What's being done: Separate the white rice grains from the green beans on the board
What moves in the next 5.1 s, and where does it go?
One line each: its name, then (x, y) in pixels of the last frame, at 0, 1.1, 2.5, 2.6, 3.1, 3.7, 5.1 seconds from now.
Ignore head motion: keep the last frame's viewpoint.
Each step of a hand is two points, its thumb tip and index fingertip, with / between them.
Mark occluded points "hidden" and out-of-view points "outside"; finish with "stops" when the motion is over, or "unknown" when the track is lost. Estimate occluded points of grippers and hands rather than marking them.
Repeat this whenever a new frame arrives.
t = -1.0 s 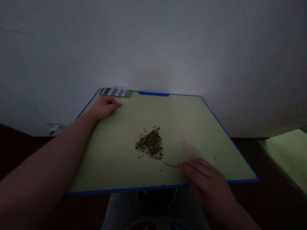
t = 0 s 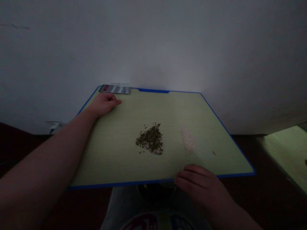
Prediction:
clear plastic protractor: (172, 184) (186, 152) (190, 149) (189, 145) (155, 174) (149, 108) (159, 119)
right hand: (189, 183)/(173, 184) (199, 158)/(187, 152) (199, 152)/(192, 151) (198, 147)/(191, 147) (175, 174)/(160, 173) (155, 109)/(150, 107) (165, 119)/(158, 116)

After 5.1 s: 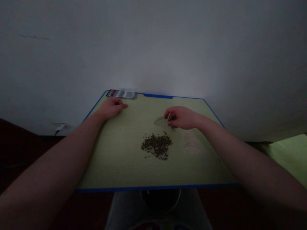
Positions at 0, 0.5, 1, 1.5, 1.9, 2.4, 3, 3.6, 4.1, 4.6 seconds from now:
clear plastic protractor: (165, 125) (168, 134) (187, 148) (195, 162) (183, 162) (187, 162) (176, 173) (184, 172) (176, 162) (166, 164)
right hand: (171, 124)/(164, 121) (176, 135)/(169, 130) (196, 150)/(185, 144) (207, 165)/(193, 156) (194, 163)/(180, 155) (197, 163)/(183, 156) (186, 171)/(171, 165) (194, 171)/(180, 163) (186, 162)/(174, 153) (176, 162)/(161, 157)

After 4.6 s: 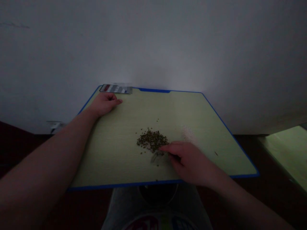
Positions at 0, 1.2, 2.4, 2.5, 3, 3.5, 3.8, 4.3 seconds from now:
clear plastic protractor: (162, 159) (149, 148) (141, 177) (146, 179) (162, 178) (189, 156) (186, 148) (186, 151)
right hand: (172, 158)/(157, 152) (159, 154)/(146, 142) (146, 163)/(134, 173) (152, 165)/(141, 175) (172, 173)/(159, 175) (201, 165)/(189, 160) (196, 153)/(186, 149) (195, 155)/(186, 152)

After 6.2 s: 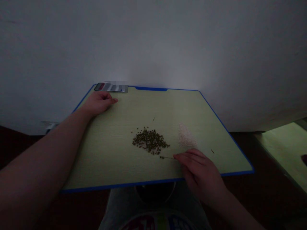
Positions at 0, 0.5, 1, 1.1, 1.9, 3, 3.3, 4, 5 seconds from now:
clear plastic protractor: (172, 158) (171, 158) (174, 162) (173, 163) (169, 158) (171, 172) (158, 174) (187, 156) (177, 153)
right hand: (185, 162)/(171, 159) (185, 161)/(170, 158) (190, 164)/(175, 162) (189, 165)/(175, 163) (183, 161)/(170, 158) (182, 167)/(173, 167) (175, 186)/(161, 176) (200, 174)/(187, 161) (190, 167)/(178, 157)

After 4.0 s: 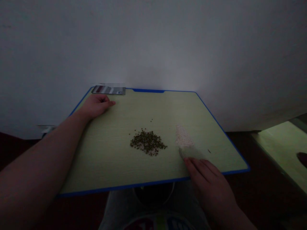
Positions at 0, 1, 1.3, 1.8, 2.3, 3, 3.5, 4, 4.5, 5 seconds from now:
clear plastic protractor: (184, 156) (174, 154) (176, 155) (172, 158) (172, 152) (171, 154) (174, 159) (170, 163) (172, 160) (176, 147)
right hand: (196, 174)/(183, 162) (186, 167)/(175, 157) (188, 166)/(177, 157) (184, 167)/(171, 159) (183, 160)/(172, 153) (182, 161)/(171, 156) (187, 165)/(174, 161) (184, 169)/(171, 166) (184, 167)/(173, 162) (183, 157)/(172, 150)

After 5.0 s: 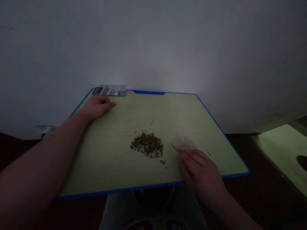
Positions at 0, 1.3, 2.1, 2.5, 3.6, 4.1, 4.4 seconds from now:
clear plastic protractor: (177, 149) (154, 125) (155, 126) (166, 119) (164, 137) (170, 131) (171, 136)
right hand: (183, 160)/(173, 152) (159, 125)/(149, 118) (160, 126)/(152, 118) (170, 122)/(162, 110) (171, 138)/(160, 127) (174, 135)/(165, 124) (174, 137)/(165, 127)

